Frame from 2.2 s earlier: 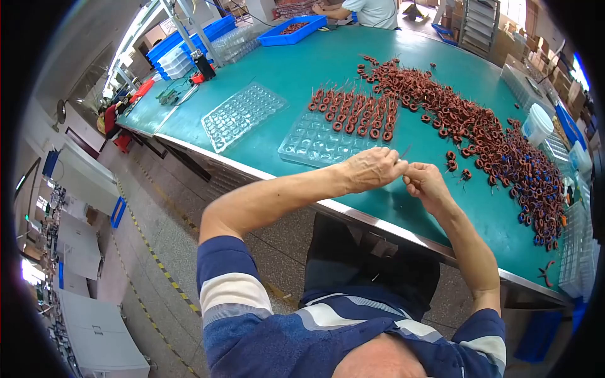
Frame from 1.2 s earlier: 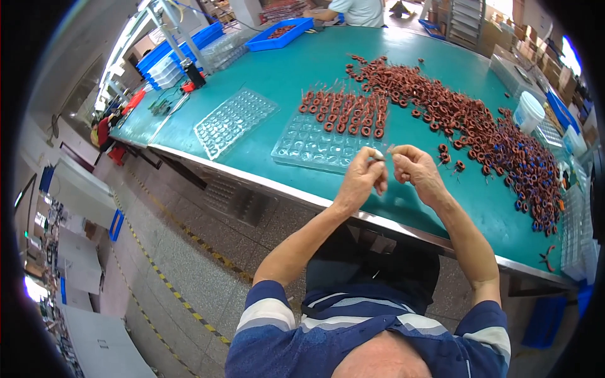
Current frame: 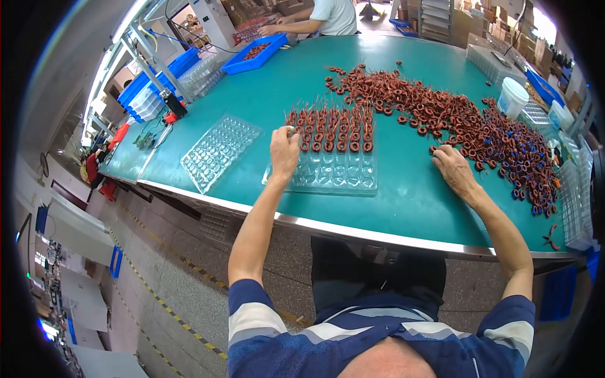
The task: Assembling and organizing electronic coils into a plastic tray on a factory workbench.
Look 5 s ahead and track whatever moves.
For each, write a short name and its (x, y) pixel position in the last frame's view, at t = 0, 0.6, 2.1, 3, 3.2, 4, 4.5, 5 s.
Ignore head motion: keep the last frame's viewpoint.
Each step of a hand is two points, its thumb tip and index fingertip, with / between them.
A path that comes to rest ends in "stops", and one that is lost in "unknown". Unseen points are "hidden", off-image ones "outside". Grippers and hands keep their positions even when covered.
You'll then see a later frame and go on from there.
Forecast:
copper wound ring coil: (435, 150) (431, 159) (410, 153) (416, 175) (412, 170) (399, 154) (402, 158) (406, 162)
left hand: (297, 134)/(293, 131) (427, 153)/(431, 154) (417, 154)/(417, 144) (413, 169)/(416, 177) (417, 172)/(418, 172) (405, 156)/(404, 155) (413, 181)/(413, 169) (405, 177)/(407, 173)
right hand: (435, 161)/(437, 154) (436, 147)/(429, 148) (433, 147)/(427, 149) (425, 155)/(425, 164) (427, 155)/(427, 165) (420, 151)/(415, 162) (422, 165)/(421, 175) (418, 173)/(417, 181)

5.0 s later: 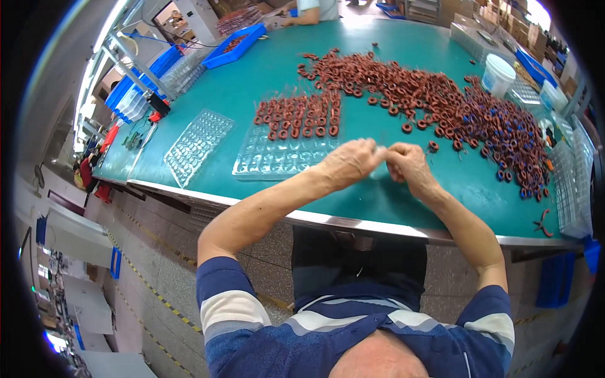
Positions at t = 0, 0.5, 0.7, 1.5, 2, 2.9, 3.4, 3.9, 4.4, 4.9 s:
copper wound ring coil: (366, 144) (369, 148) (368, 150) (247, 132) (257, 130) stops
copper wound ring coil: hidden hidden hidden hidden hidden hidden (383, 102) (361, 119) (344, 134) (337, 133)
left hand: (371, 161)/(372, 156) (375, 147)/(375, 145) (376, 149)/(375, 149) (250, 130)/(250, 127) (257, 126)/(257, 125) (243, 163)/(243, 158) (302, 158)/(303, 152) (355, 114)/(366, 117) (339, 124)/(349, 130) (337, 124)/(345, 126)
right hand: (385, 155)/(385, 164) (386, 140)/(383, 147) (387, 138)/(376, 143) (386, 152)/(383, 152) (389, 155)/(385, 157) (382, 105)/(377, 92) (382, 110)/(380, 98) (364, 108)/(361, 103) (351, 119)/(348, 124) (354, 126)/(351, 121)

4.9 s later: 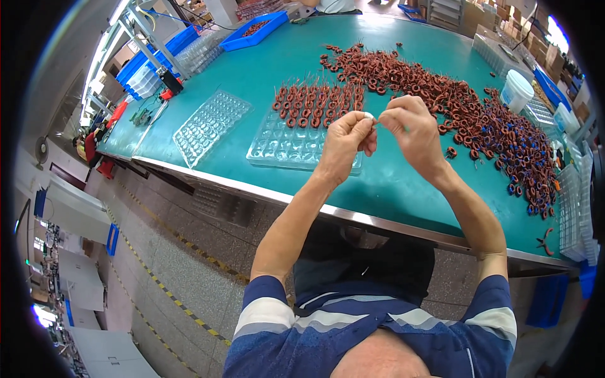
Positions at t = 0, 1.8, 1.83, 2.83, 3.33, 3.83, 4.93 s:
copper wound ring coil: (367, 128) (360, 134) (360, 135) (358, 137) (358, 150) (356, 149) (355, 123)
left hand: (368, 119)/(374, 122) (367, 137)/(373, 131) (367, 137)/(374, 131) (362, 150)/(361, 135) (353, 157)/(358, 151) (366, 158)/(360, 145) (351, 126)/(360, 121)
right hand: (385, 123)/(383, 117) (377, 117)/(381, 127) (377, 118)/(381, 127) (370, 130)/(374, 143) (366, 144)/(368, 152) (370, 140)/(372, 147) (370, 112)/(367, 127)

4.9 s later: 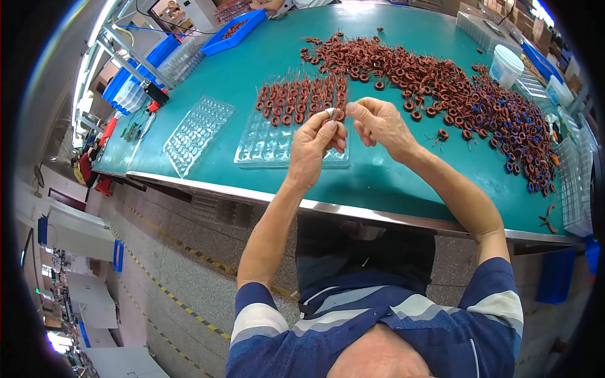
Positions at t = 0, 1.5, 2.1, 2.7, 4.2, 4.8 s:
copper wound ring coil: (337, 116) (288, 145) (264, 123) stops
copper wound ring coil: hidden hidden hidden (375, 74) (364, 142) (357, 136)
left hand: (332, 120)/(342, 113) (289, 148)/(282, 142) (279, 158)/(278, 151) (285, 158)/(287, 154) (364, 132)/(368, 143) (353, 134)/(362, 133)
right hand: (350, 103)/(350, 119) (287, 131)/(293, 133) (298, 71)/(301, 67) (376, 77)/(376, 73) (369, 135)/(369, 123) (362, 125)/(364, 124)

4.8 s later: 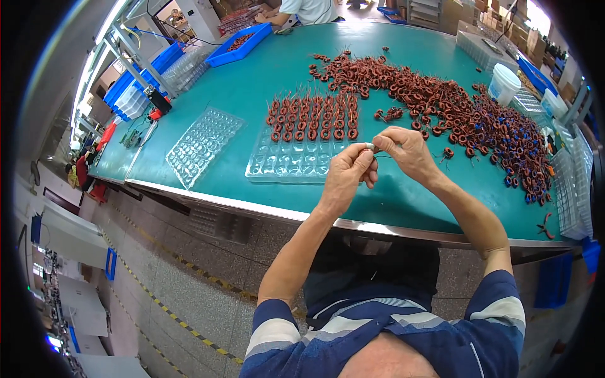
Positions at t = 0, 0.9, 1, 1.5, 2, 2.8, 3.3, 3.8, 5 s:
copper wound ring coil: (371, 153) (334, 147) (337, 149) (329, 156) (326, 164) (317, 172) (329, 168) hidden (328, 164)
left hand: (367, 151)/(375, 151) (339, 144)/(339, 130) (346, 147)/(345, 134) (342, 151)/(340, 141) (342, 159)/(342, 152) (335, 161)/(339, 161) (344, 169)/(338, 154) (341, 179)/(337, 170) (332, 162)/(340, 160)
right hand: (376, 143)/(377, 142) (358, 137)/(353, 143) (356, 137)/(354, 150) (358, 133)/(356, 142) (352, 143)/(355, 146) (355, 141)/(354, 146) (349, 148)/(352, 161) (348, 164)/(353, 173) (343, 156)/(345, 158)

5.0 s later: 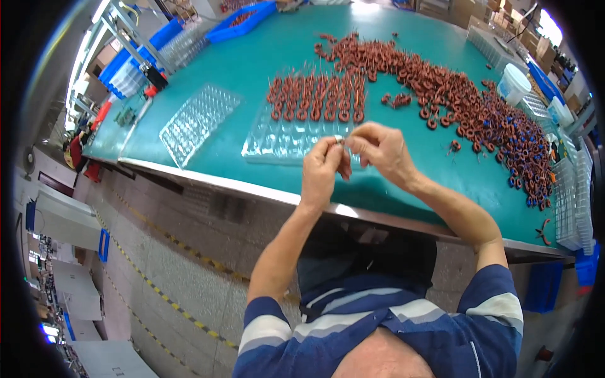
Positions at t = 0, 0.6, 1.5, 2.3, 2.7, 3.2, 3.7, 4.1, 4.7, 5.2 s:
copper wound ring coil: (341, 146) (299, 143) (254, 98) (270, 105) stops
copper wound ring coil: hidden hidden hidden (417, 77) (380, 94) (357, 148) (351, 148) (353, 142) (353, 131) (344, 130)
left hand: (338, 144)/(346, 143) (316, 145)/(310, 133) (302, 156)/(304, 152) (300, 150)/(304, 148) (344, 120)/(359, 119) (357, 138)/(362, 150) (344, 141)/(357, 145) (345, 136)/(358, 136) (348, 124)/(359, 127) (351, 127)/(353, 126)
right hand: (352, 139)/(353, 142) (328, 128)/(328, 134) (276, 87)/(280, 83) (414, 65)/(417, 68) (397, 82)/(394, 87) (359, 147)/(348, 113) (357, 139)/(363, 142) (361, 133)/(358, 135) (368, 135)/(369, 130) (365, 126)/(367, 125)

